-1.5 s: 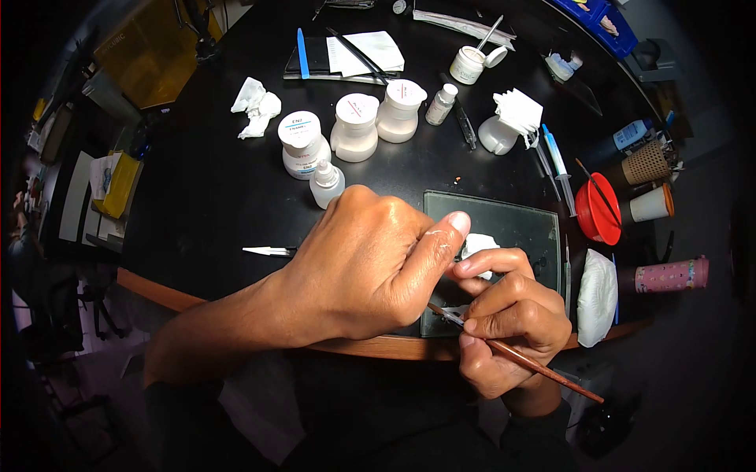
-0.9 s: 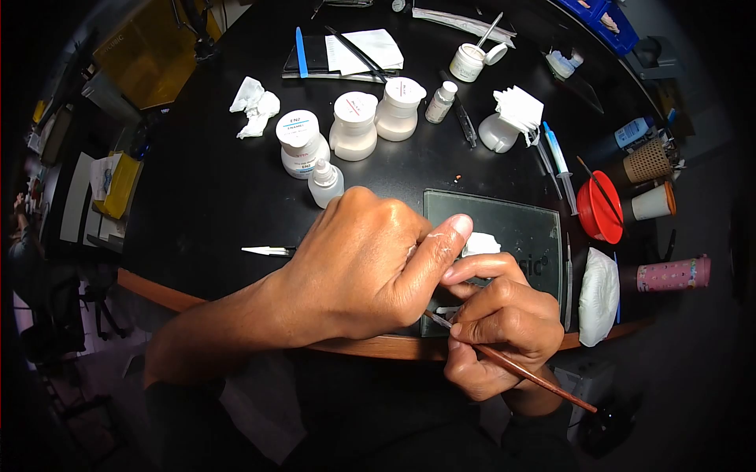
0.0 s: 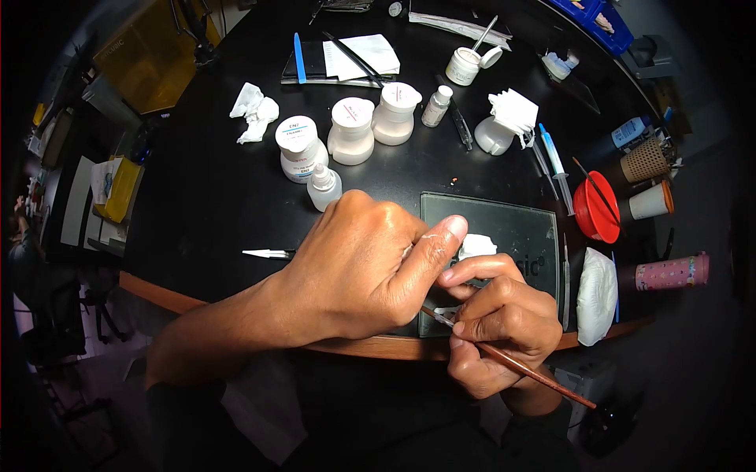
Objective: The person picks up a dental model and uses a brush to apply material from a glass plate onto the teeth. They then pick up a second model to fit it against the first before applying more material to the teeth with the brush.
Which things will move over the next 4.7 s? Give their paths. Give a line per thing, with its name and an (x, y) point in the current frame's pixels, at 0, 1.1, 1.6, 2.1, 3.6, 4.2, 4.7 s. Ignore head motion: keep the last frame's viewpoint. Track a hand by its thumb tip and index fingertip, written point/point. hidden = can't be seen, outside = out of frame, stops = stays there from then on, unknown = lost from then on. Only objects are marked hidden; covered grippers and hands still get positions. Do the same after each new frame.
white plaster dental model: hidden (454, 228) (450, 218) (461, 228) (421, 214) (433, 224) (433, 224)
brush with brown wooden handle: (506, 360) (638, 233) (640, 325) (642, 338) (544, 327) (520, 312) (512, 308)
left hand: (443, 223)/(412, 278) (463, 236)/(481, 199) (460, 291)/(479, 187) (479, 289)/(479, 175) (461, 248)/(442, 170) (460, 258)/(454, 175) (462, 259)/(454, 177)
right hand: (454, 332)/(464, 333) (617, 225)/(616, 229) (632, 306)/(630, 305) (636, 324)/(629, 312) (502, 285)/(515, 268) (489, 269)/(504, 258) (488, 272)/(506, 254)

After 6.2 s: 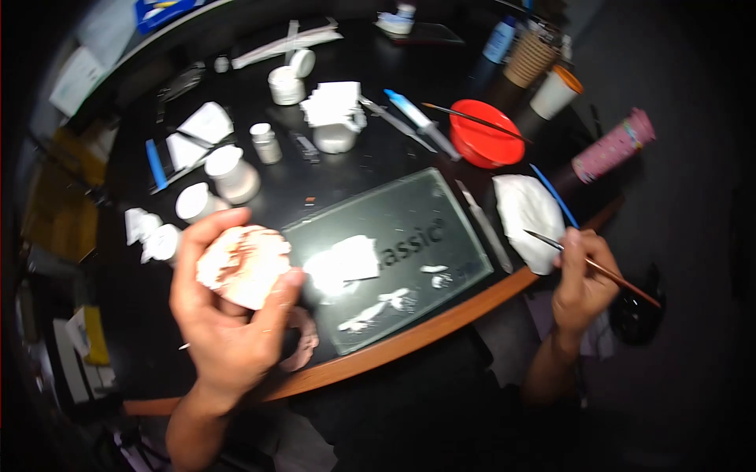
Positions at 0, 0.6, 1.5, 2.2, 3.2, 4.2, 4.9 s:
white plaster dental model: (244, 265) (254, 275) (260, 278) (259, 278) hidden (259, 278) (259, 278)
brush with brown wooden handle: (593, 265) (351, 326) (332, 334) (334, 336) (330, 334) hidden (328, 332)
left hand: (290, 277)/(243, 215) (296, 288)/(253, 227) (309, 300)/(258, 231) (309, 300)/(258, 231) unknown
right hand: (566, 237)/(564, 249) (290, 300)/(290, 280) (288, 307)/(281, 299) stops

